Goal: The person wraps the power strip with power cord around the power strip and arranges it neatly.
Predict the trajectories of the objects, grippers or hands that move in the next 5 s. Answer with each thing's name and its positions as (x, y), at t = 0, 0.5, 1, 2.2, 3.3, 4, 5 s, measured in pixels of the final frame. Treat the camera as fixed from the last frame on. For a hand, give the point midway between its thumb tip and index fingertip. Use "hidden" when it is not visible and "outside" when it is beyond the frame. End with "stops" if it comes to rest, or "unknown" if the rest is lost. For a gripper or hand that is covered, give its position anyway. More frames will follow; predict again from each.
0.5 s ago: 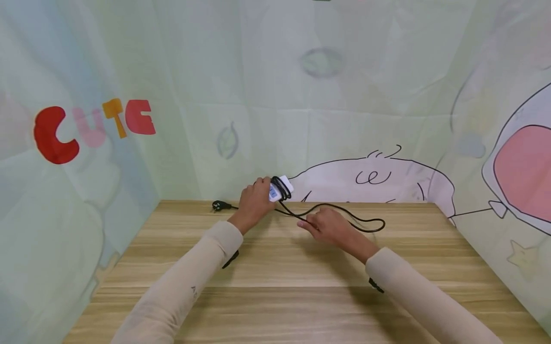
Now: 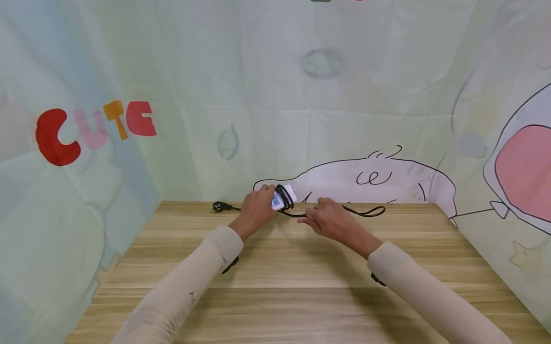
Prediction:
white power strip with black cord: (282, 197) (283, 195) (285, 197) (290, 208) (294, 212) (297, 210) (303, 208)
left hand: (265, 202) (266, 200) (267, 201) (273, 209) (278, 211) (282, 209) (289, 211)
right hand: (299, 222) (296, 221) (291, 218) (292, 210) (292, 199) (292, 194) (294, 191)

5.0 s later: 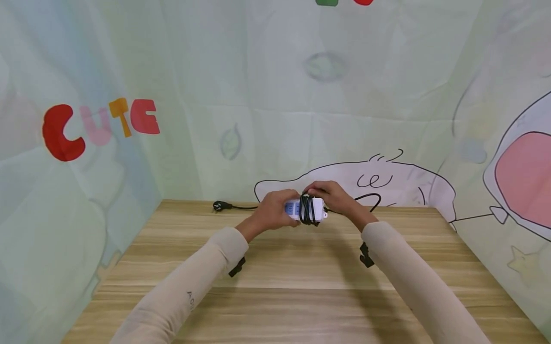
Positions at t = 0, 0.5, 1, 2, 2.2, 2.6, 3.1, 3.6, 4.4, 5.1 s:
white power strip with black cord: (304, 209) (305, 197) (302, 190) (298, 190) (297, 190) (298, 191) (278, 185) (277, 187) (288, 196) (295, 204)
left hand: (290, 212) (294, 204) (291, 200) (286, 199) (284, 199) (281, 198) (264, 194) (261, 194) (271, 200) (278, 206)
right hand: (296, 192) (300, 200) (293, 204) (293, 207) (296, 211) (297, 213) (300, 218) (295, 222) (291, 223) (292, 214)

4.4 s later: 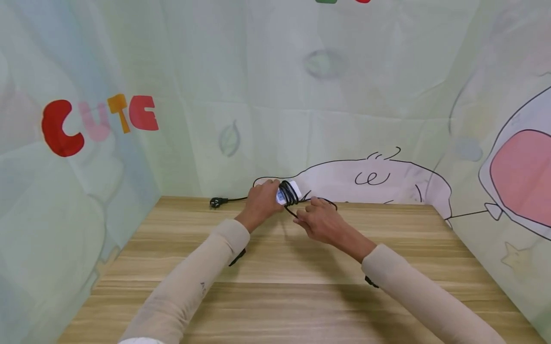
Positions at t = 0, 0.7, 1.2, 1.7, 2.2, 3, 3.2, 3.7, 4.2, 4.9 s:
white power strip with black cord: (287, 193) (294, 201) (295, 208) (298, 208) (300, 209) (302, 205) (303, 205) (303, 204) (307, 207) (306, 201)
left hand: (270, 197) (277, 203) (279, 206) (281, 207) (284, 208) (284, 204) (284, 205) (284, 203) (287, 207) (288, 205)
right hand: (290, 220) (291, 210) (293, 207) (294, 199) (294, 194) (292, 187) (291, 185) (292, 185) (294, 190) (296, 198)

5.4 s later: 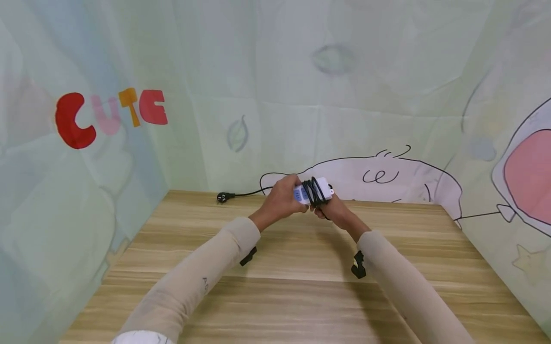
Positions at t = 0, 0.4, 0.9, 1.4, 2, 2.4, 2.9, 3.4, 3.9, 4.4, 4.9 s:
white power strip with black cord: (312, 192) (308, 187) (302, 185) (300, 186) (294, 181) (292, 178) (289, 178) (288, 181) (294, 192) (298, 199) (302, 204)
left hand: (293, 198) (290, 195) (286, 193) (281, 192) (275, 187) (273, 185) (269, 185) (270, 188) (275, 197) (280, 202) (283, 207)
right hand: (301, 201) (295, 204) (290, 207) (290, 212) (296, 219) (302, 224) (305, 223) (304, 218) (301, 204) (301, 197) (301, 194)

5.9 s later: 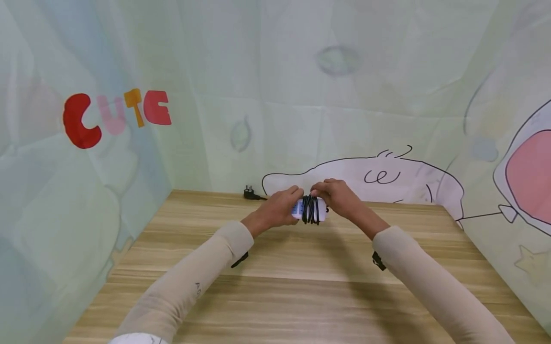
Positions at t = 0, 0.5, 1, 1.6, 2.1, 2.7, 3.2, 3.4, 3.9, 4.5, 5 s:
white power strip with black cord: (308, 208) (311, 208) (313, 206) (313, 201) (311, 196) (307, 192) (302, 186) (301, 186) (304, 189) (300, 188) (296, 184)
left hand: (290, 209) (292, 210) (294, 209) (296, 207) (296, 204) (292, 200) (288, 195) (287, 195) (289, 198) (283, 195) (280, 190)
right hand: (301, 193) (304, 188) (308, 186) (312, 189) (312, 193) (310, 198) (304, 201) (303, 203) (303, 207) (300, 208) (298, 207)

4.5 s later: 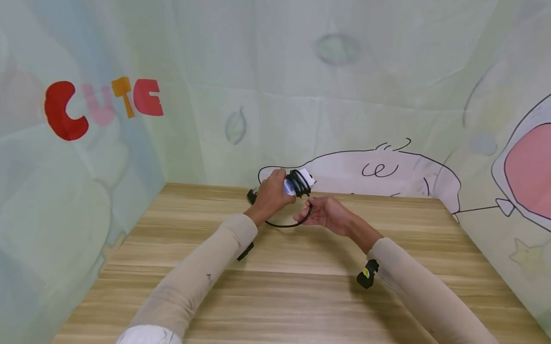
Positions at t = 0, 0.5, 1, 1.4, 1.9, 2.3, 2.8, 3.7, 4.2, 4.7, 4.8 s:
white power strip with black cord: (297, 183) (293, 178) (287, 178) (286, 182) (290, 191) (295, 203) (301, 207) (305, 200) (306, 196) (309, 188) (309, 186)
left hand: (280, 189) (276, 184) (271, 183) (270, 187) (273, 194) (278, 203) (284, 205) (287, 201) (289, 198) (293, 194) (293, 193)
right hand: (297, 203) (296, 201) (292, 200) (291, 200) (293, 198) (288, 196) (289, 191) (292, 181) (296, 179) (305, 185) (305, 188)

